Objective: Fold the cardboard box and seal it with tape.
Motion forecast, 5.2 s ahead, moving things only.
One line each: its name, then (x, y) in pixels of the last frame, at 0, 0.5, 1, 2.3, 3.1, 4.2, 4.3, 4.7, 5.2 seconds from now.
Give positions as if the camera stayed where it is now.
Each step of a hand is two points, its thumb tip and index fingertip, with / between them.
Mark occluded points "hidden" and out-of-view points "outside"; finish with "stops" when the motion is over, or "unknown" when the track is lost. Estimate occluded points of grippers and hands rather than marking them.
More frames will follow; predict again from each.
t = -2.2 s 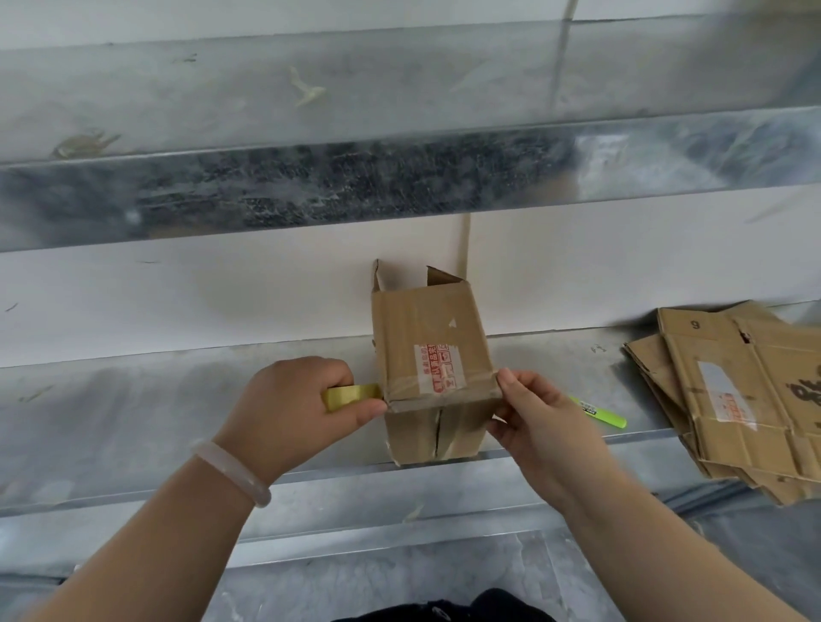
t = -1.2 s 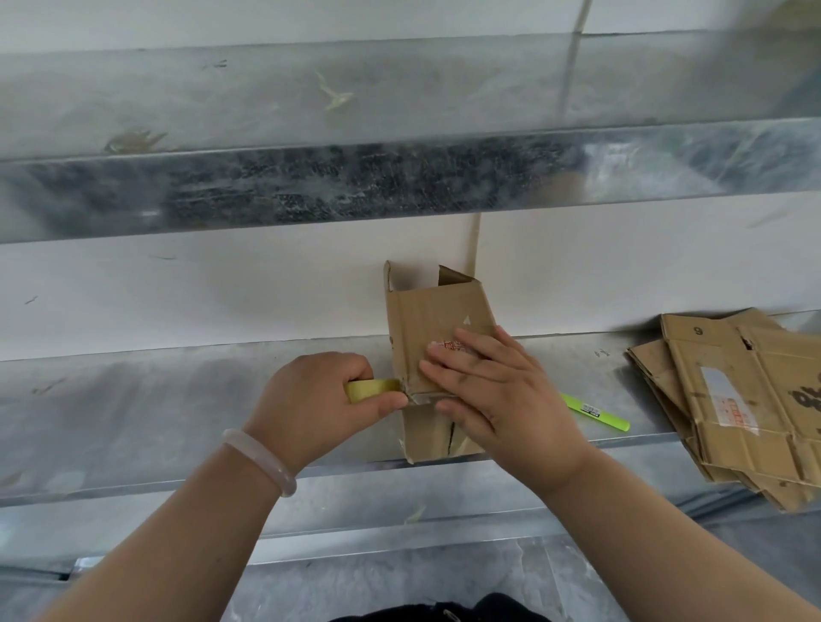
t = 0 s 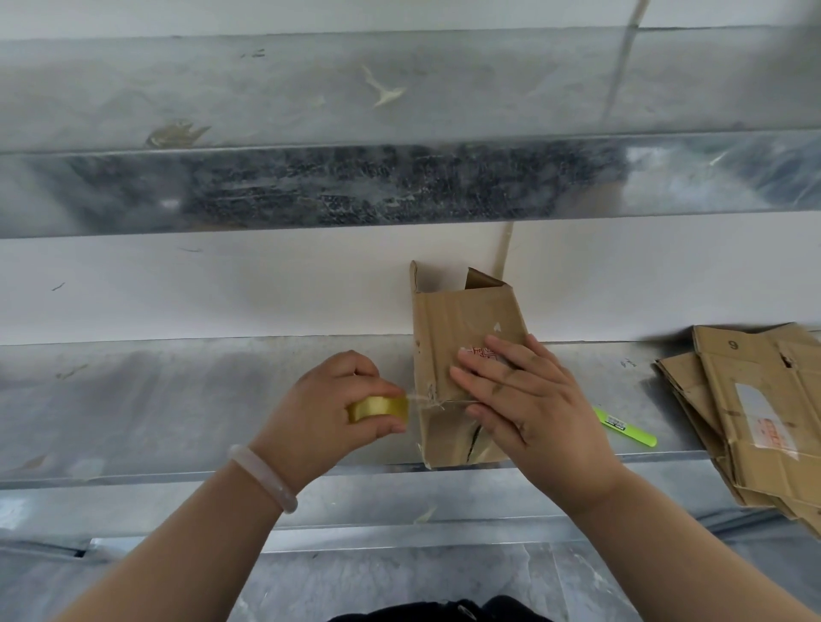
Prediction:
small cardboard box with red-and-white sticker and shipping label: (468, 365) (471, 372) (471, 372) (471, 372) (471, 372) (486, 355) (485, 355) (479, 358) (483, 364)
yellow tape roll: (377, 409) (392, 425) (386, 421) (391, 423) (352, 396) (335, 426) stops
green utility knife: (617, 425) (588, 412) (585, 417) (432, 419) (418, 433) (607, 402) stops
left hand: (407, 424)/(404, 399) (415, 416)/(417, 412) (401, 413)/(404, 408) (413, 415)/(406, 418) (362, 391)/(358, 394) (449, 368)/(428, 327) (475, 361)/(444, 322) (447, 370)/(422, 336) (463, 386)/(417, 345)
right hand: (470, 396)/(454, 365) (596, 427)/(610, 404) (584, 457)/(576, 432) (460, 473)/(430, 393) (450, 492)/(411, 410) (564, 362)/(549, 319) (536, 359)/(532, 314) (523, 358)/(518, 321) (540, 351)/(521, 323)

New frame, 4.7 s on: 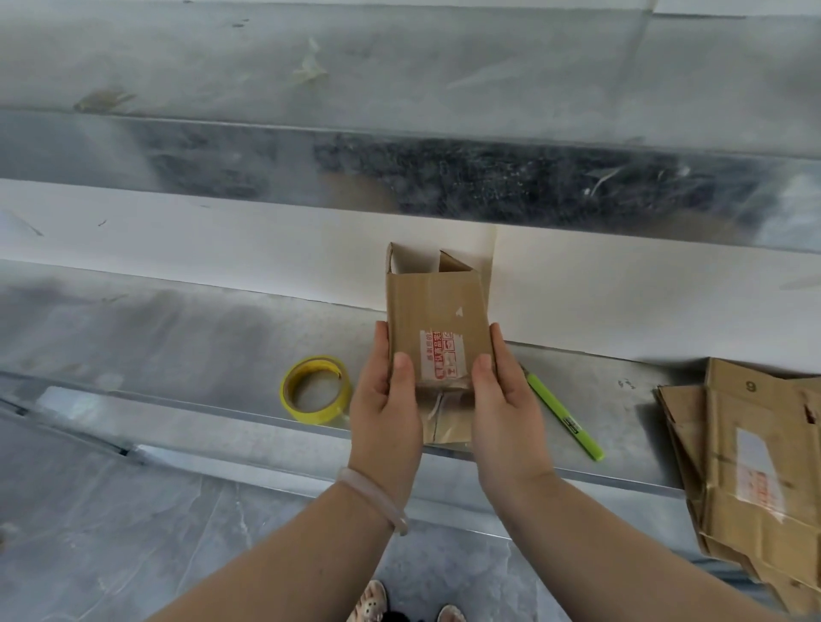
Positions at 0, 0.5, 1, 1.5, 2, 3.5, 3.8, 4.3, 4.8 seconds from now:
small cardboard box with red-and-white sticker and shipping label: (437, 349) (438, 355) (444, 353) (439, 359) (482, 403) (441, 388) (434, 387) stops
green utility knife: (562, 413) (562, 413) (562, 413) (567, 412) hidden hidden (580, 440) stops
left hand: (400, 354)/(384, 317) (406, 372)/(380, 325) (415, 374)/(387, 315) (449, 370)/(449, 312) (392, 358)/(388, 310) (383, 325)/(387, 312) (419, 360)/(411, 323) (426, 389)/(438, 355) (398, 345)/(372, 293)
right hand: (480, 356)/(488, 318) (497, 352)/(488, 321) (479, 362)/(474, 323) (545, 423)/(541, 395) (561, 389)/(597, 338) (486, 379)/(510, 328) (456, 380)/(464, 346) (456, 387)/(458, 354) (486, 367)/(516, 316)

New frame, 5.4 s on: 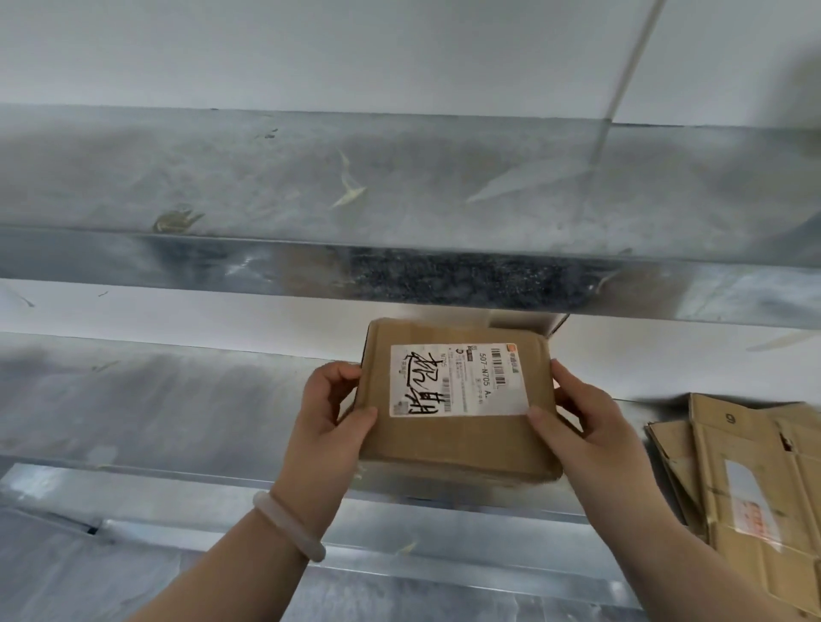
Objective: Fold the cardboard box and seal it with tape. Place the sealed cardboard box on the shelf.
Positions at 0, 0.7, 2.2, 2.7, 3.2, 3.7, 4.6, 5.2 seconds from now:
small cardboard box with red-and-white sticker and shipping label: (457, 401) (471, 423) (276, 425) outside outside outside outside hidden
left hand: (374, 408)/(368, 374) (373, 394)/(378, 405) (155, 422)/(182, 412) outside outside outside outside outside/(112, 531)
right hand: (530, 402)/(546, 356) (561, 421)/(550, 427) (422, 402)/(417, 367) outside outside outside outside outside

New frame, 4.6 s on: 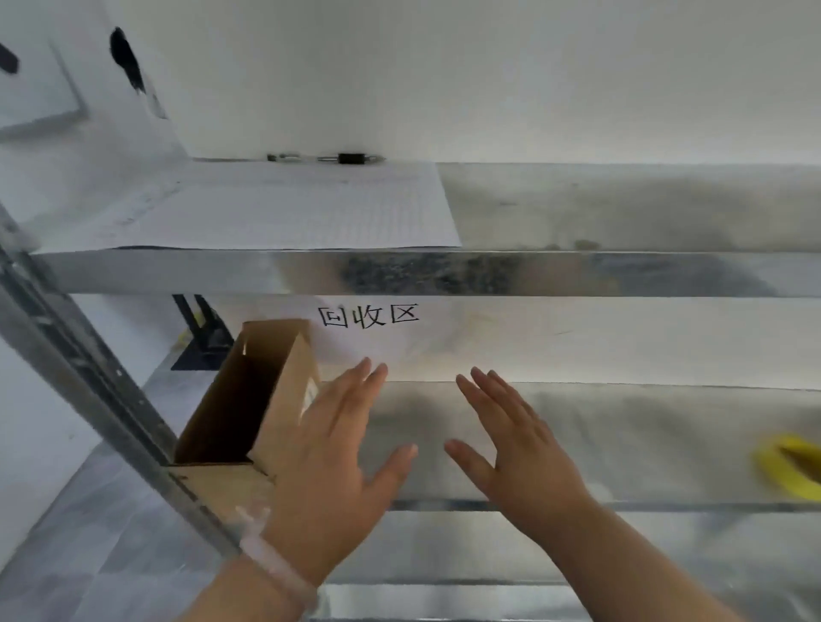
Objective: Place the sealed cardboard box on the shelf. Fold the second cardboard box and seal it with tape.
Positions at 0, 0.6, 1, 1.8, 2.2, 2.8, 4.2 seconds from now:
left hand: (408, 438)/(383, 363) outside outside outside outside outside outside
right hand: (451, 439)/(457, 371) outside outside outside outside outside outside

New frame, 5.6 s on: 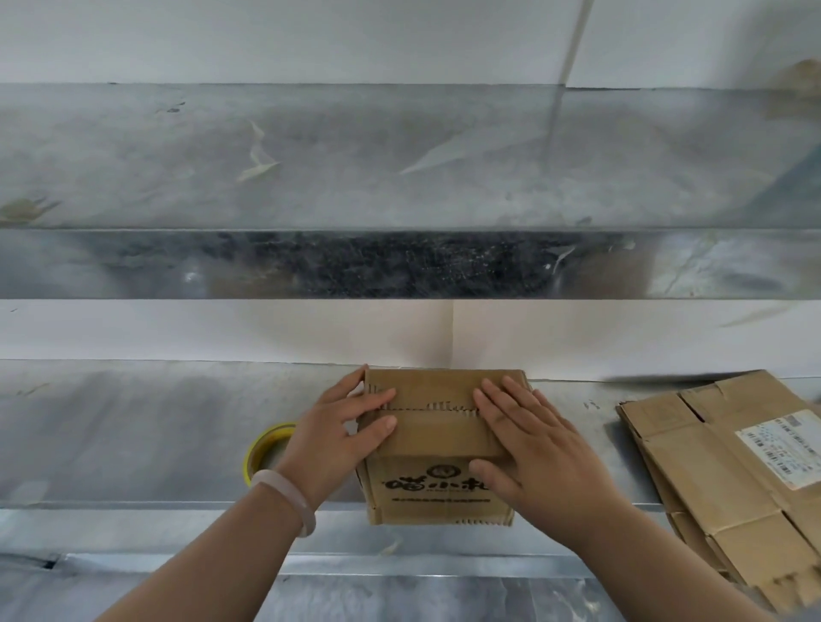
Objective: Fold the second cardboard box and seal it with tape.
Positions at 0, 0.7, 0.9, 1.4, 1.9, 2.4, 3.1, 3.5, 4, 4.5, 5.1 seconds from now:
yellow tape roll: (272, 455) (311, 417) (421, 381) (454, 398) (461, 400) (463, 397) (440, 387) (437, 387) (438, 388) (447, 393) (451, 395)
cardboard box with black printed logo: (443, 446) (438, 444) (441, 449) (451, 454) (451, 454) (451, 454) (451, 454) (451, 454) (451, 454) (451, 454) (462, 448)
left hand: (396, 417)/(399, 388) (299, 427)/(317, 413) (413, 364)/(434, 359) (473, 369)/(487, 377) (489, 371)/(496, 378) (486, 368)/(479, 388) (472, 395)/(469, 363) (484, 386)/(472, 363) (483, 378)/(475, 364) (506, 392)/(492, 370) (523, 395)/(512, 380)
right hand: (468, 460)/(475, 389) (470, 458)/(481, 407) (470, 464)/(479, 408) (519, 368)/(507, 375) (534, 357)/(528, 374) (508, 371)/(525, 388) (539, 381)/(558, 382) (543, 387)/(555, 384) (543, 386)/(551, 384) (594, 379)/(611, 374) (528, 416)/(547, 420)

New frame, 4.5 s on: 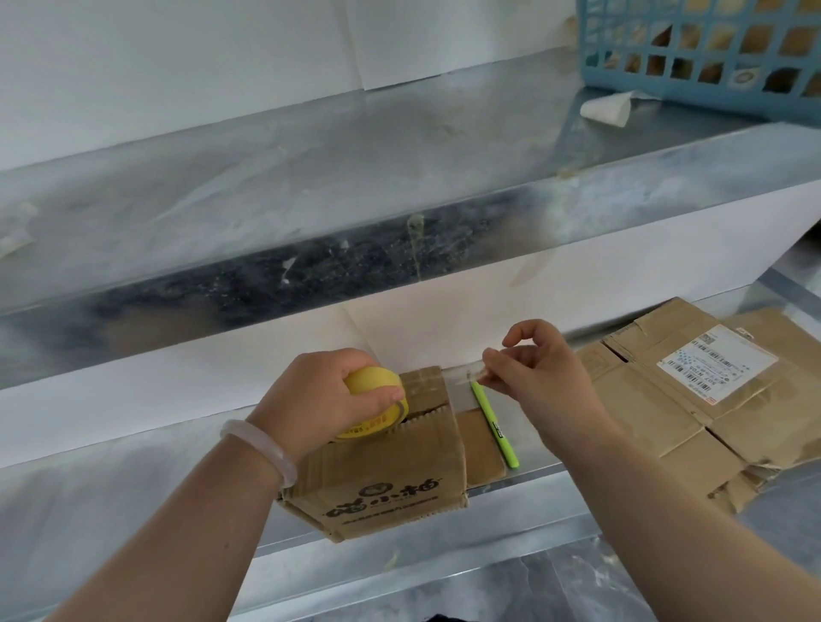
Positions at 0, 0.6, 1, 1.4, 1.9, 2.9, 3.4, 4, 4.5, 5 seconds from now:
yellow tape roll: (367, 401) (388, 397) (386, 401) (384, 404) (376, 397) (340, 413) (308, 419) (303, 419) (289, 430) (240, 440)
cardboard box with black printed logo: (381, 457) (389, 452) (387, 452) (386, 455) (372, 456) (372, 458) (370, 458) (361, 460) (357, 462) (354, 461)
left hand: (400, 389)/(388, 371) (422, 387)/(408, 376) (422, 389)/(403, 372) (420, 388)/(402, 370) (412, 383)/(408, 359) (397, 389)/(388, 372) (328, 412)/(330, 393) (324, 408)/(327, 388) (325, 423)/(317, 399) (278, 429)/(276, 417)
right hand: (486, 353)/(502, 344) (452, 402)/(471, 401) (445, 410)/(455, 422) (460, 405)/(463, 391) (409, 448)/(410, 369) (413, 423)/(407, 376) (413, 422)/(408, 376) (402, 477)/(401, 368) (398, 472)/(397, 371) (396, 477)/(394, 370)

